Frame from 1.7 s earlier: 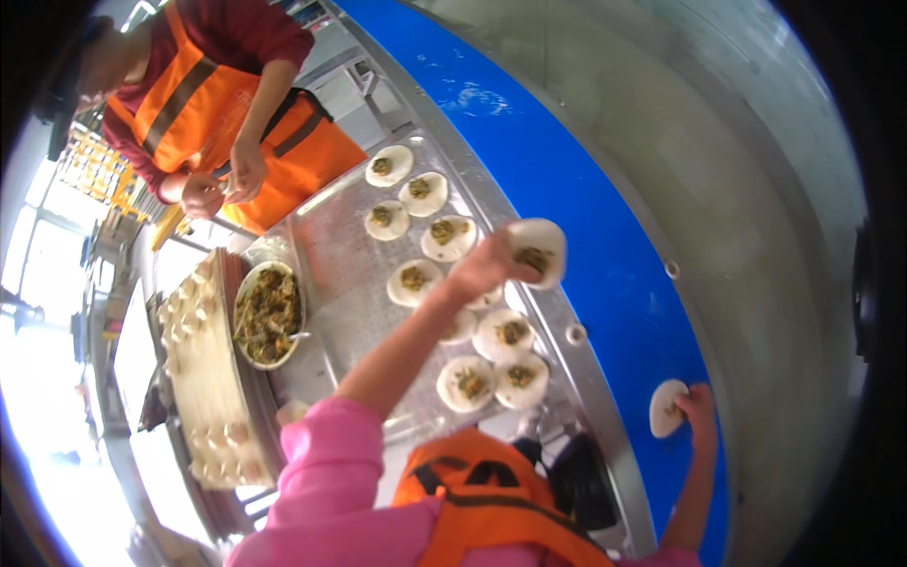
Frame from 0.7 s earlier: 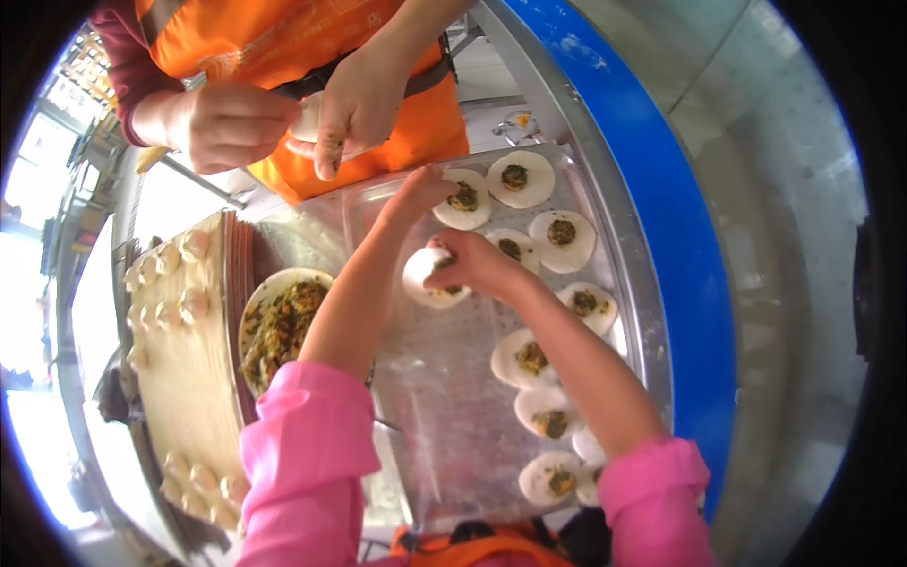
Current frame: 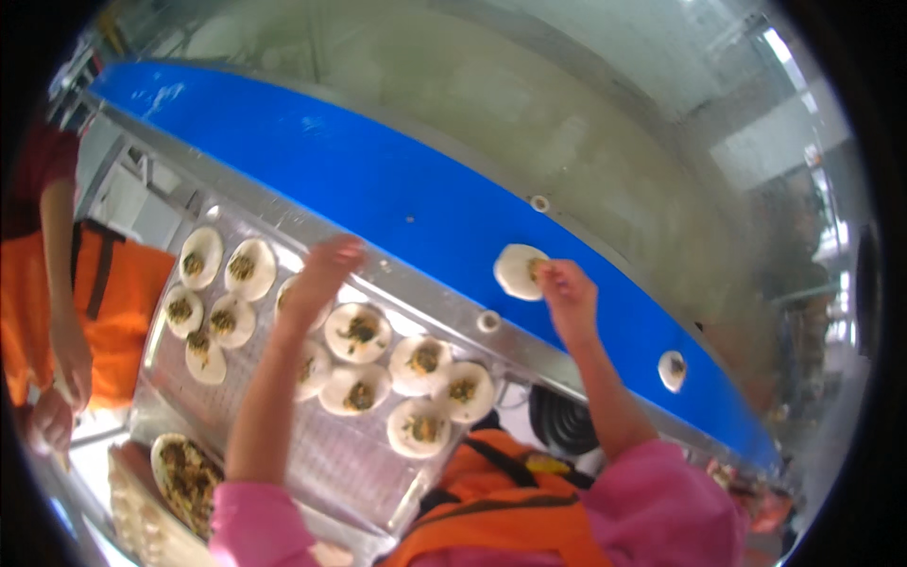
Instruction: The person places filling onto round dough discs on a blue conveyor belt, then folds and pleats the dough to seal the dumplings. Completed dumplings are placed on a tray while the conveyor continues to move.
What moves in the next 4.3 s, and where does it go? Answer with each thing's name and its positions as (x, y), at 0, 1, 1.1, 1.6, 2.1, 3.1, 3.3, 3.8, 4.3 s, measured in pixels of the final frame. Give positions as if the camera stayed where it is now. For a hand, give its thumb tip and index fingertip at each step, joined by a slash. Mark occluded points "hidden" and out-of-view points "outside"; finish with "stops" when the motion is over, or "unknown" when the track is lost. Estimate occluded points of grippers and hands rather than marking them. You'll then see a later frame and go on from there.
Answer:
dough disc with filling: (522, 271) (289, 185) (281, 181) (361, 298) (317, 429) (305, 437) (302, 436) (301, 435) (295, 432)
dough disc with filling: (672, 370) (593, 315) (586, 311) (591, 332) (512, 391) (317, 396) stops
left hand: (356, 259)/(359, 244) (281, 181)/(278, 177) (273, 182)/(265, 173) (355, 307)/(342, 272) (306, 427)/(298, 411) (296, 437)/(281, 430) (285, 443)/(273, 434) (306, 440)/(282, 435) (290, 436)/(283, 442)
right hand: (534, 280)/(536, 269) (572, 314)/(572, 299) (560, 307)/(564, 299) (588, 342)/(592, 310) (527, 386)/(507, 349) (321, 387)/(310, 366) (341, 384)/(338, 368) (573, 411)/(568, 397) (586, 422)/(583, 411)

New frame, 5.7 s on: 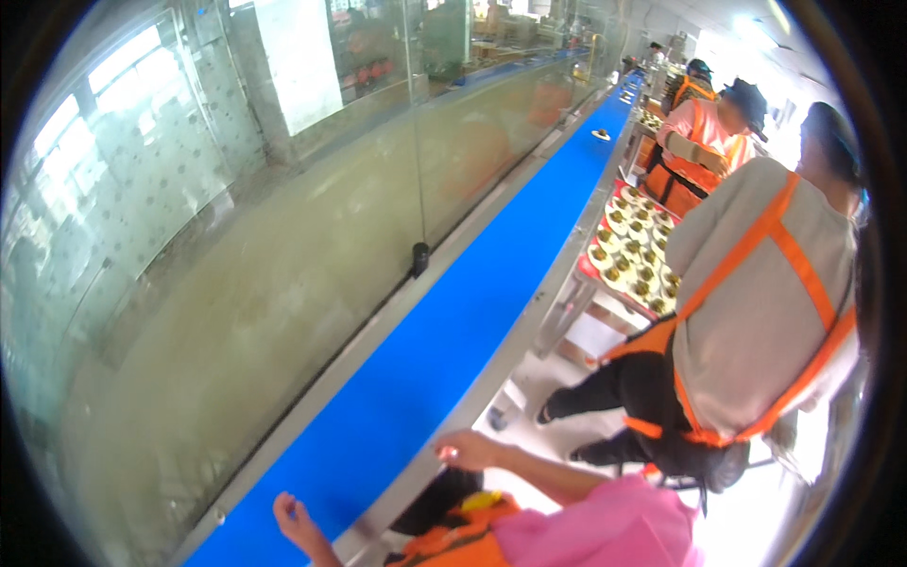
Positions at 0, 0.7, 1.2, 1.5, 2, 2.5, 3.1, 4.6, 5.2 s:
dough disc with filling: (601, 135) (601, 135) (601, 135) (601, 135) (601, 135) (601, 135) (601, 135) (418, 353) outside
left hand: (297, 506)/(286, 497) (299, 557)/(296, 553) (296, 565)/(294, 562) (298, 554)/(297, 550) (297, 537)/(298, 533) (307, 533)/(307, 529) (315, 529)/(316, 527) (340, 541)/(337, 536) outside/(340, 562)
right hand: (444, 459)/(440, 455) (419, 509)/(430, 503) (404, 513)/(416, 503) (414, 492)/(419, 487) (430, 441)/(429, 440) (480, 358)/(477, 362) (545, 270)/(543, 275) (451, 358)/(451, 332) outside/(329, 566)

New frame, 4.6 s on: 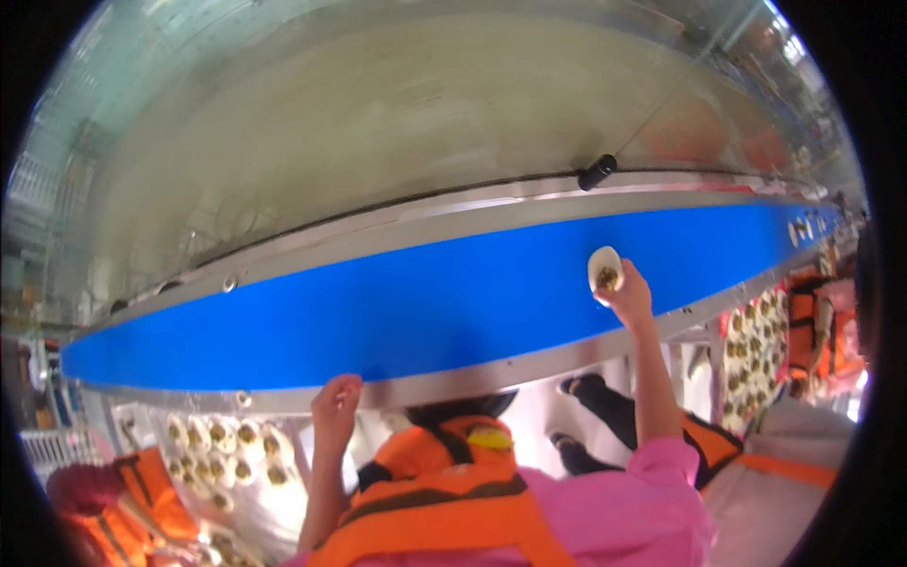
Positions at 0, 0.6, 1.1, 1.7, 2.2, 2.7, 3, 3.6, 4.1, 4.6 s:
dough disc with filling: (605, 274) (165, 542) (215, 554) hidden hidden hidden hidden hidden hidden hidden
lump of vegetable filling: hidden hidden hidden hidden (729, 175) (729, 175) (729, 175) (749, 159) (772, 153) (800, 141)
left hand: (355, 390)/(355, 381) (322, 424)/(335, 408) (293, 501)/(289, 491) (292, 518)/(283, 515) (237, 414)/(231, 402) (330, 344)/(329, 334) (366, 337)/(363, 327) (533, 284)/(523, 275) (690, 215)/(682, 212) (752, 168)/(745, 172)
right hand: (597, 291)/(614, 268) (335, 444)/(324, 410) (288, 502)/(276, 485) (279, 487)/(266, 479) (519, 287)/(517, 282) (685, 247)/(681, 247) (703, 224)/(704, 222) (729, 181)/(722, 165) (729, 183)/(727, 164) (750, 180)/(739, 165)

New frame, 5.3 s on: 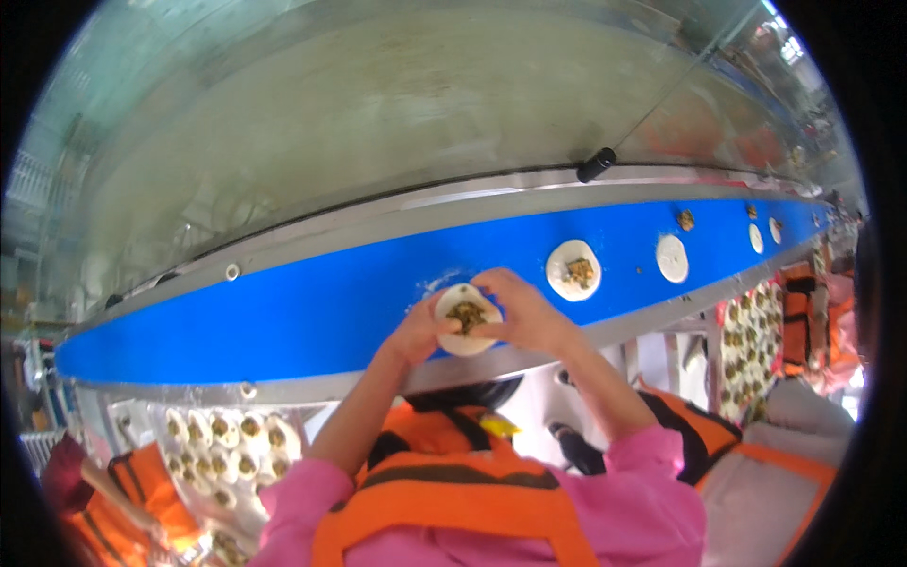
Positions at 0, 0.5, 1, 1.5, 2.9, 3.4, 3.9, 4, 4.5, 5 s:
round dough disc: (466, 319) (462, 338) (381, 546) (391, 527) hidden hidden hidden hidden (367, 546) (367, 546)
lump of vegetable filling: (466, 316) (476, 333) outside (351, 566) hidden hidden hidden hidden (361, 547) (361, 547)
dough disc with filling: (574, 269) (561, 268) (628, 224) (526, 211) (289, 515) stops
round dough disc: (672, 258) (672, 258) (672, 258) (672, 258) (385, 303) (304, 346) (335, 451) (336, 466) outside (371, 552)
lump of vegetable filling: (685, 220) (685, 220) hidden hidden (447, 253) (349, 336) (383, 413) (383, 426) (382, 525) (439, 481)
round dough disc: (755, 238) (755, 238) (755, 238) (755, 238) (755, 238) (755, 238) (755, 238) (755, 238) (453, 274) (348, 263)
lump of vegetable filling: (751, 211) (751, 211) (751, 211) (751, 211) (751, 211) (751, 211) (595, 196) (575, 204) (447, 259) (344, 256)
left hand: (464, 325)/(470, 292) (465, 347)/(455, 308) outside/(356, 537) (394, 536)/(372, 519) (363, 305)/(350, 306) (284, 358)/(294, 321) (288, 474)/(302, 402) (291, 492)/(302, 425) outside/(307, 558) (362, 557)/(357, 548)
right hand: (479, 333)/(476, 286) (587, 275)/(582, 250) (657, 231)/(647, 204) (526, 282)/(482, 233) (449, 260)/(427, 240) (326, 367)/(299, 343) (606, 220)/(590, 187) (587, 229)/(572, 193) (458, 266)/(426, 227) (357, 270)/(335, 252)

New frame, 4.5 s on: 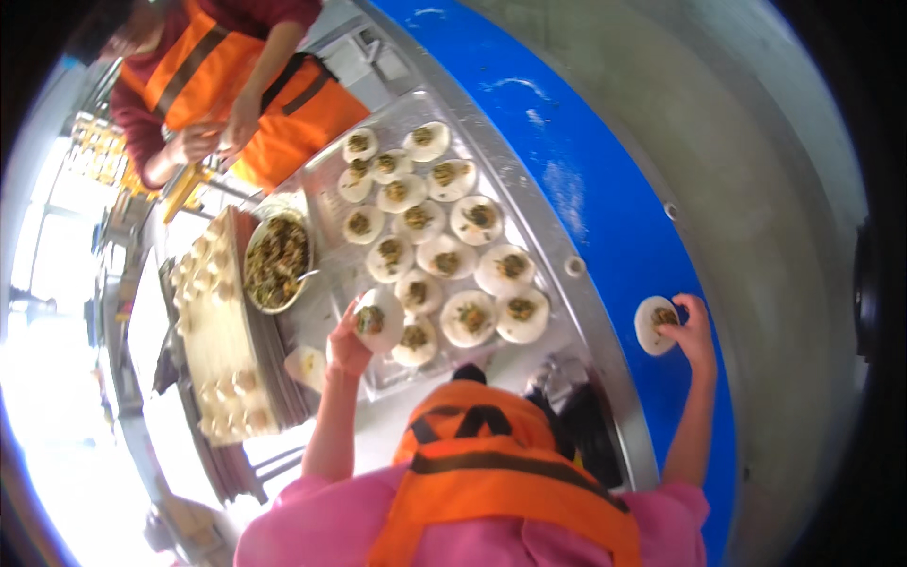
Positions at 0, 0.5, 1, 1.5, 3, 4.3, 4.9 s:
round dough disc: (377, 319) (387, 339) (403, 357) (395, 359) hidden hidden hidden
lump of vegetable filling: (368, 320) (388, 336) (398, 357) (392, 357) hidden hidden hidden
round dough disc: (656, 325) (625, 248) (454, 195) (358, 300) hidden hidden hidden
lump of vegetable filling: (663, 319) (625, 244) (443, 196) (356, 297) hidden hidden hidden
dough disc with filling: hidden hidden hidden hidden (721, 522) (708, 440) (655, 397)
left hand: (352, 318)/(366, 294) (373, 332)/(369, 320) (381, 361)/(361, 338) (369, 368)/(351, 344) (627, 313)/(641, 304) (601, 337)/(609, 331) (659, 411)/(672, 391)
right hand: (662, 327)/(676, 300) (638, 261)/(640, 237) (507, 221)/(495, 190) (376, 317)/(370, 283) (715, 541)/(712, 542) (705, 440)/(722, 434) (659, 393)/(670, 382)

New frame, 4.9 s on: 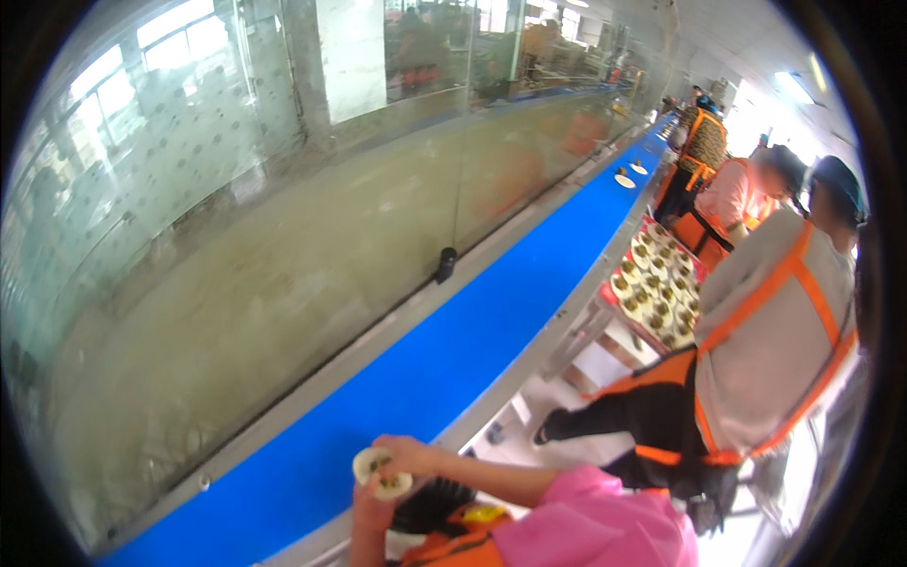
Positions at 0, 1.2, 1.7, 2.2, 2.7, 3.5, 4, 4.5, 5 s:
dough disc with filling: (383, 472) outside outside hidden hidden hidden hidden hidden hidden
round dough disc: (625, 180) (625, 180) (625, 180) (625, 180) (625, 180) (625, 180) (625, 180) (426, 396) (365, 445)
lump of vegetable filling: (621, 172) (621, 172) (621, 172) (621, 172) (621, 172) (516, 287) (469, 360) (415, 409) (372, 454)
round dough disc: (639, 169) (639, 169) (639, 169) (639, 169) (639, 169) (639, 169) (639, 169) (639, 169) (462, 370)
lump of vegetable filling: (638, 162) (638, 162) (638, 162) (638, 162) (638, 162) (638, 162) (638, 162) (512, 307) (458, 369)
left hand: (385, 479)/(376, 454) outside outside outside (280, 539)/(254, 532) (303, 543)/(291, 530) (381, 450)/(374, 436) (400, 409)/(394, 424) (375, 446)/(360, 450)
right hand: (375, 473)/(371, 453) outside outside (362, 514)/(362, 507) (533, 344)/(533, 345) (519, 297)/(521, 287) (500, 326)/(500, 322) (524, 315)/(509, 306) (482, 373)/(471, 346)

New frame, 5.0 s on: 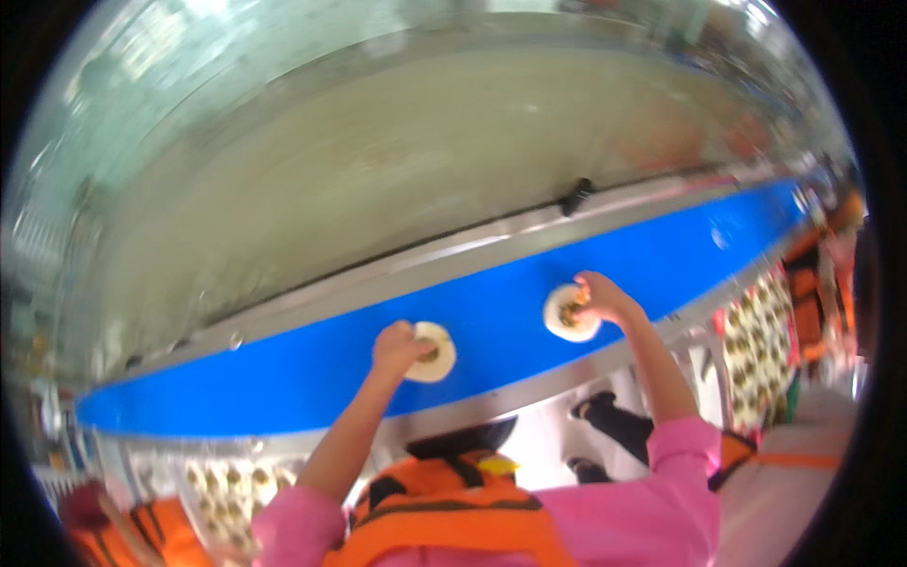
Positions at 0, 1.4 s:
round dough disc: (428, 352) (179, 555)
lump of vegetable filling: (427, 352) (216, 537)
round dough disc: (571, 312) (150, 503)
lump of vegetable filling: (571, 312) (158, 495)
left hand: (434, 346)/(416, 343) (217, 535)/(213, 525)
right hand: (577, 317)/(579, 282) (202, 449)/(183, 438)

